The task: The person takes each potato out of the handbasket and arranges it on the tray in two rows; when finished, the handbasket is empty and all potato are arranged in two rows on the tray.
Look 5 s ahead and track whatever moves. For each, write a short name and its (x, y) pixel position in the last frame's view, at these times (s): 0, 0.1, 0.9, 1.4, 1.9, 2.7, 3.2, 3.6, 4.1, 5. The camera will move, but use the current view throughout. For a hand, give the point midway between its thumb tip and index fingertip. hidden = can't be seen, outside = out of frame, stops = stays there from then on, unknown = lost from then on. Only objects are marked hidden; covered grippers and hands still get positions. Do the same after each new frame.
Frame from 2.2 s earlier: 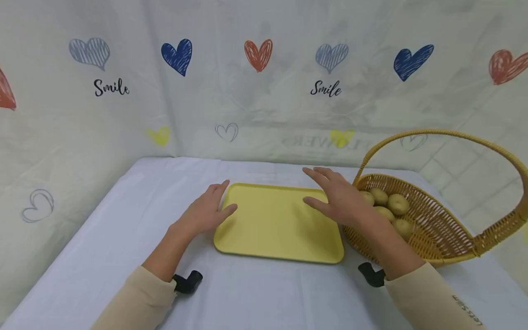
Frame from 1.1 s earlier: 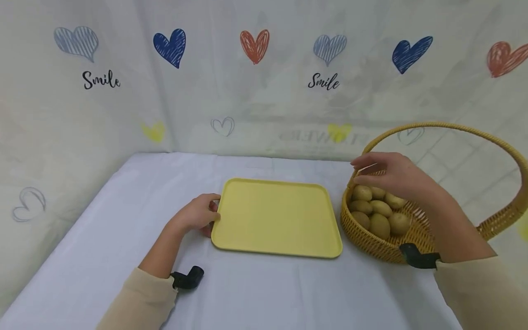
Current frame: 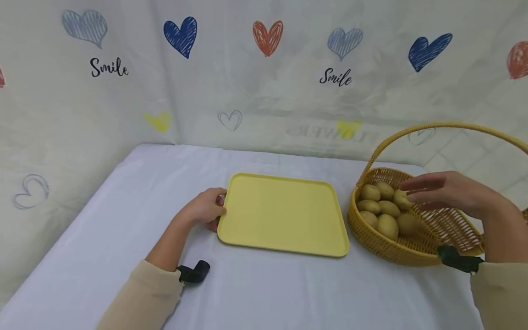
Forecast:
small round potato: (408, 224) (408, 224) (408, 224) (408, 224) (407, 219) (403, 198) (389, 186) (373, 181) (338, 177) (280, 174)
right hand: (412, 191) (413, 193) (419, 220) (415, 221) (415, 216) (412, 196) (399, 182) (386, 177) (349, 174) (289, 171)

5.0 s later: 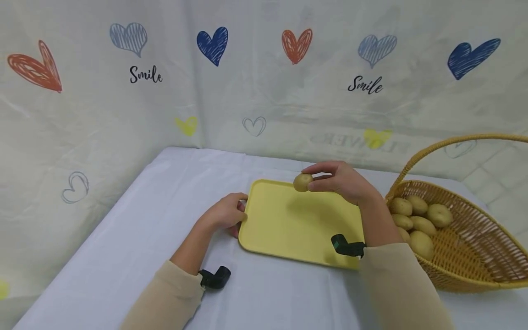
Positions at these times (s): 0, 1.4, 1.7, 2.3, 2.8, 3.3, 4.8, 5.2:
small round potato: (304, 182) (265, 189) (266, 191) (269, 194) stops
right hand: (313, 180) (271, 190) (270, 190) (272, 192) (277, 186) (291, 175) (370, 178) (396, 181)

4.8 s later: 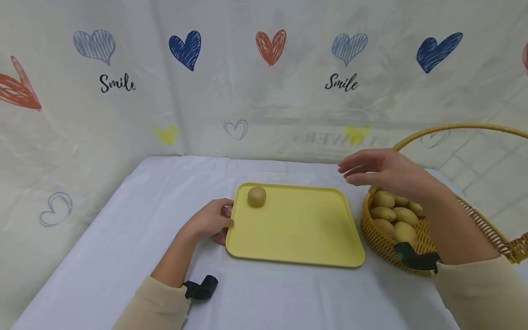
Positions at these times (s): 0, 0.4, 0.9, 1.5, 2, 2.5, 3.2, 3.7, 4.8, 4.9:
oval potato: (384, 227) (384, 227) (384, 227) (384, 227) (384, 227) (384, 230) (385, 231) (386, 221) (361, 195) (358, 193)
right hand: (351, 174) (376, 175) (395, 185) (396, 210) (391, 228) (391, 232) (391, 233) (395, 216) (372, 191) (368, 189)

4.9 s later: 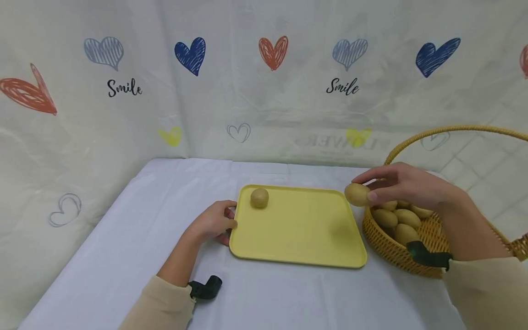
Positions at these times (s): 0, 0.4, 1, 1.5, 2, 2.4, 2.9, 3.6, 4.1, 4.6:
oval potato: (359, 194) (344, 185) (313, 177) (297, 182) (286, 192) (284, 196) stops
right hand: (369, 190) (353, 182) (323, 174) (306, 179) (293, 189) (290, 194) (289, 193) (299, 188) (301, 184) (311, 184)

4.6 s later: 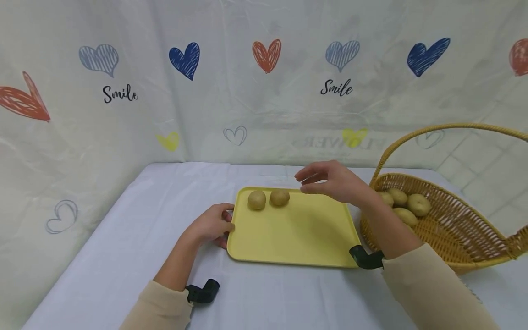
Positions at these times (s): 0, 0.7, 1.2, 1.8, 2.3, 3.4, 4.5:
right hand: (306, 185) (327, 189) (351, 190) (378, 190) (386, 190) (404, 214) (411, 236)

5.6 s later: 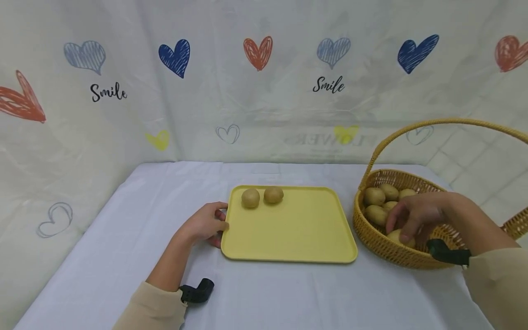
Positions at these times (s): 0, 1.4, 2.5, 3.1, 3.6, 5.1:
large oblong potato: (401, 239) (383, 214) (366, 193) (347, 189) (334, 189) (305, 187)
right hand: (404, 238) (394, 208) (376, 188) (358, 185) (344, 185) (316, 183)

